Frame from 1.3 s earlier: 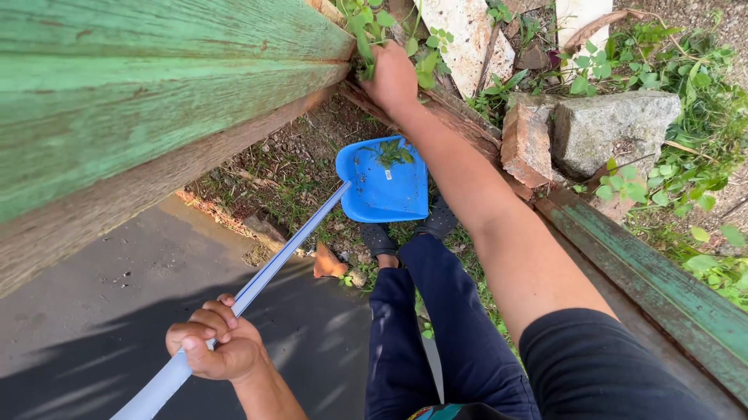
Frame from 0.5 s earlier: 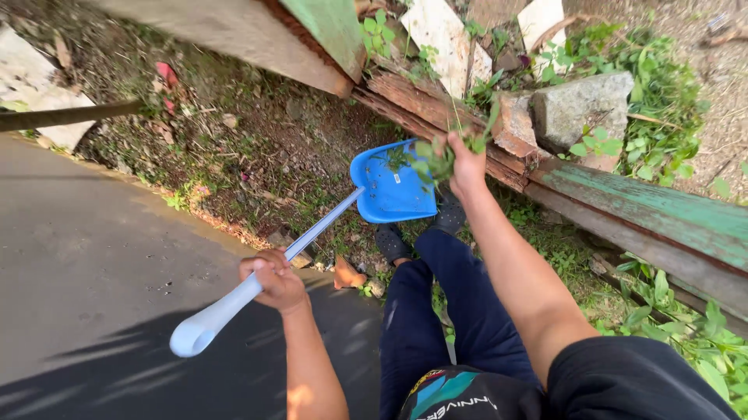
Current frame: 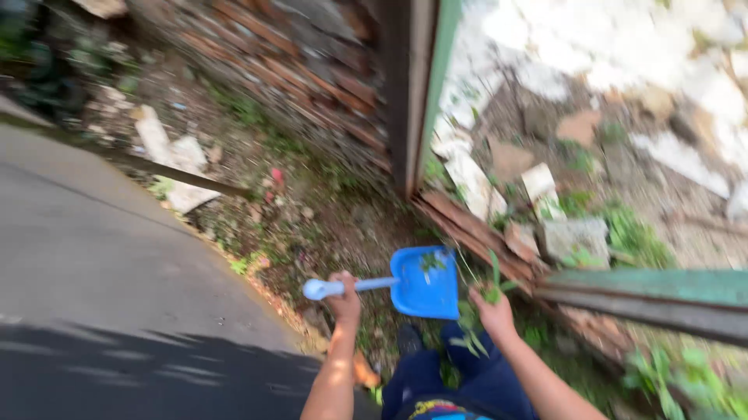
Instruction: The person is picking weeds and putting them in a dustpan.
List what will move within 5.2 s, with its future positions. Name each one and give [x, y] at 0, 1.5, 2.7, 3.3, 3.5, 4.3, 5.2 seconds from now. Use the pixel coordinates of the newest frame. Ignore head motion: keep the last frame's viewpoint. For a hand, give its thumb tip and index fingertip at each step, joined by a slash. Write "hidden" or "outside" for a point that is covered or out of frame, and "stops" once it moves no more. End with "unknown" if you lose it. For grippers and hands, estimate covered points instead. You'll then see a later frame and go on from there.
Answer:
blue long-handled dustpan: [424, 282] [315, 350] [401, 351] [386, 241] [377, 231] [338, 253] [311, 375]
bunch of leafy green weeds: [483, 306] [452, 304] [385, 338] [372, 229] [363, 221] [322, 246] hidden
thin weed sprig: hidden hidden [461, 96] [461, 96] [472, 117] hidden [374, 258]
left hand: [346, 273]/[348, 281] [213, 356]/[215, 368] outside/[182, 397] [249, 321]/[253, 315] [242, 333]/[249, 328] [216, 352]/[221, 352] outside
right hand: [472, 291]/[471, 289] [433, 297]/[435, 294] [428, 267]/[428, 259] [445, 130]/[436, 111] [443, 129]/[447, 125] [477, 100]/[475, 109] [386, 243]/[377, 245]

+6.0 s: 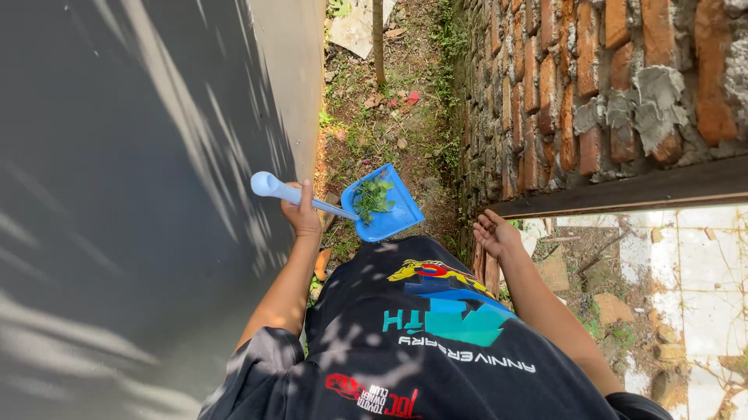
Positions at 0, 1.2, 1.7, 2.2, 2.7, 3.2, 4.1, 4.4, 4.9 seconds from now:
blue long-handled dustpan: [381, 204] [368, 89] [347, 92] [351, 120] [353, 133] stops
left hand: [306, 181]/[302, 189] [332, 133]/[332, 138] [320, 128]/[319, 135] [334, 145]/[333, 147] [333, 150]/[339, 156] [331, 144]/[336, 151] [329, 144]/[335, 151] [329, 144]/[333, 149] [325, 150]/[331, 155]
right hand: [492, 213]/[484, 209] [422, 142]/[423, 143] [390, 136]/[390, 135] [373, 127]/[372, 126] [351, 139]/[344, 132] [352, 143]/[351, 143] [363, 133]/[364, 131] [352, 153]/[349, 150] [355, 143]/[363, 140]

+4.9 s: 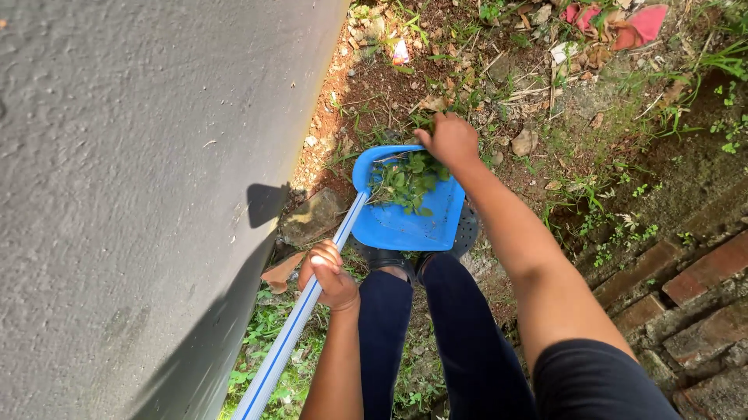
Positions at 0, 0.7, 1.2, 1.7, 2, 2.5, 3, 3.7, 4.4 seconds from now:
blue long-handled dustpan: [408, 198] [419, 199] [419, 195] [416, 194] [410, 191] [414, 195] [412, 203] [455, 274] outside
left hand: [317, 256]/[333, 270] [337, 253]/[346, 267] [335, 251]/[347, 266] [336, 249]/[350, 262] [332, 245]/[346, 261] [333, 244]/[345, 261] [334, 251]/[342, 262] [320, 306]/[319, 284] outside
right hand: [414, 133]/[437, 125] [489, 78]/[488, 84] [416, 114]/[418, 111] [393, 80]/[389, 76] [391, 49]/[387, 43] [404, 62]/[407, 64] [369, 112]/[374, 113] [584, 320]/[578, 324] outside

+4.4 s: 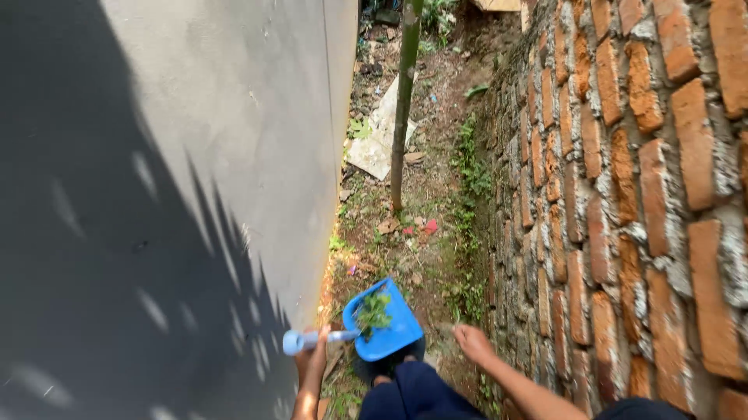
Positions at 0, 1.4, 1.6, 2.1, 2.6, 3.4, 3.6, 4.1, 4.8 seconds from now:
blue long-handled dustpan: [382, 321] [357, 366] [345, 383] [348, 397] [396, 323] [448, 206] [450, 197] [439, 203] [437, 214]
left hand: [325, 329]/[326, 334] [308, 409]/[307, 413] outside outside [345, 346]/[344, 349] [403, 226]/[401, 230] [402, 215]/[400, 222] [400, 219]/[402, 223] [397, 236]/[399, 244]
right hand: [451, 329]/[460, 340] [497, 339]/[493, 343] [484, 343]/[482, 348] [475, 353]/[471, 355] [529, 353]/[523, 354] [480, 270]/[482, 272] [473, 267]/[474, 271] [478, 252]/[473, 252] [467, 241]/[465, 241]

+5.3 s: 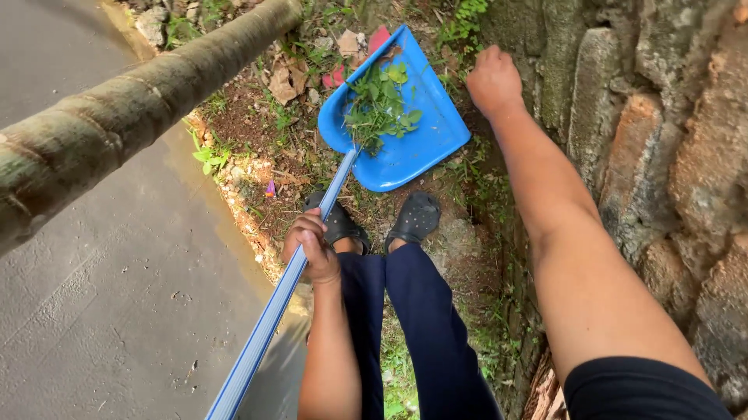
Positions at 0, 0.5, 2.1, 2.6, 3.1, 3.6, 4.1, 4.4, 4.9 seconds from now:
blue long-handled dustpan: [393, 113] [384, 106] [380, 100] [382, 105] [380, 122] [373, 125] [376, 170] [381, 156] [372, 165]
left hand: [305, 231]/[318, 241] [299, 222]/[312, 230] [291, 204]/[307, 214] [294, 202]/[309, 215] [297, 209]/[312, 219] [294, 222]/[312, 232] [275, 246]/[290, 257] [268, 244]/[281, 257] [257, 242]/[275, 253]
right hand: [483, 82]/[486, 81] outside/[465, 10] outside outside outside [484, 0]/outside [337, 81]/[333, 67] [307, 75]/[298, 56] [377, 50]/[371, 47]

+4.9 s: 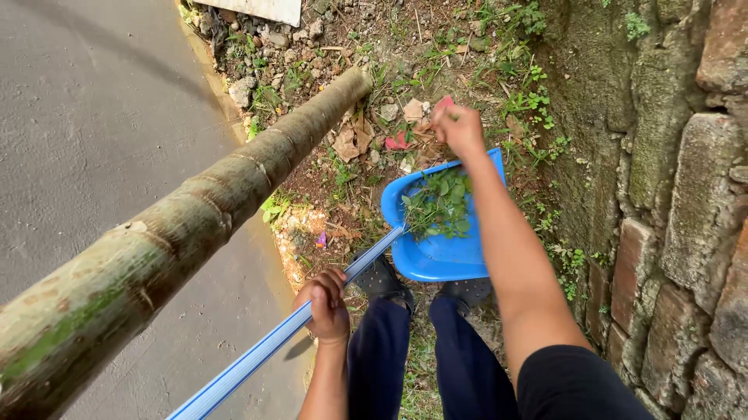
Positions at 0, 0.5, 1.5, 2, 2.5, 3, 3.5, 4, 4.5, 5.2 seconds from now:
blue long-handled dustpan: [442, 218] [452, 216] [442, 223] [452, 221] [455, 219] [450, 214] [448, 222] [455, 243] [503, 289] outside
red scrap with dry leaves: [442, 111] [442, 111] [442, 111] [442, 111] [442, 111] [442, 111] [439, 133] [479, 221] [508, 389] outside
left hand: [316, 288]/[330, 302] [328, 291]/[341, 303] [332, 289]/[347, 301] [344, 287]/[356, 299] [349, 284]/[357, 300] [344, 280]/[353, 296] [351, 285]/[359, 300] [364, 302]/[371, 314] [356, 365]/[370, 367] outside
right hand: [446, 106]/[441, 104] [381, 155]/[387, 152] [513, 94]/[513, 96] [494, 111]/[487, 126] [522, 99]/[531, 87] [494, 71]/[508, 57] [450, 113]/[455, 108] [515, 272]/[517, 252] [498, 352]/[519, 324] outside

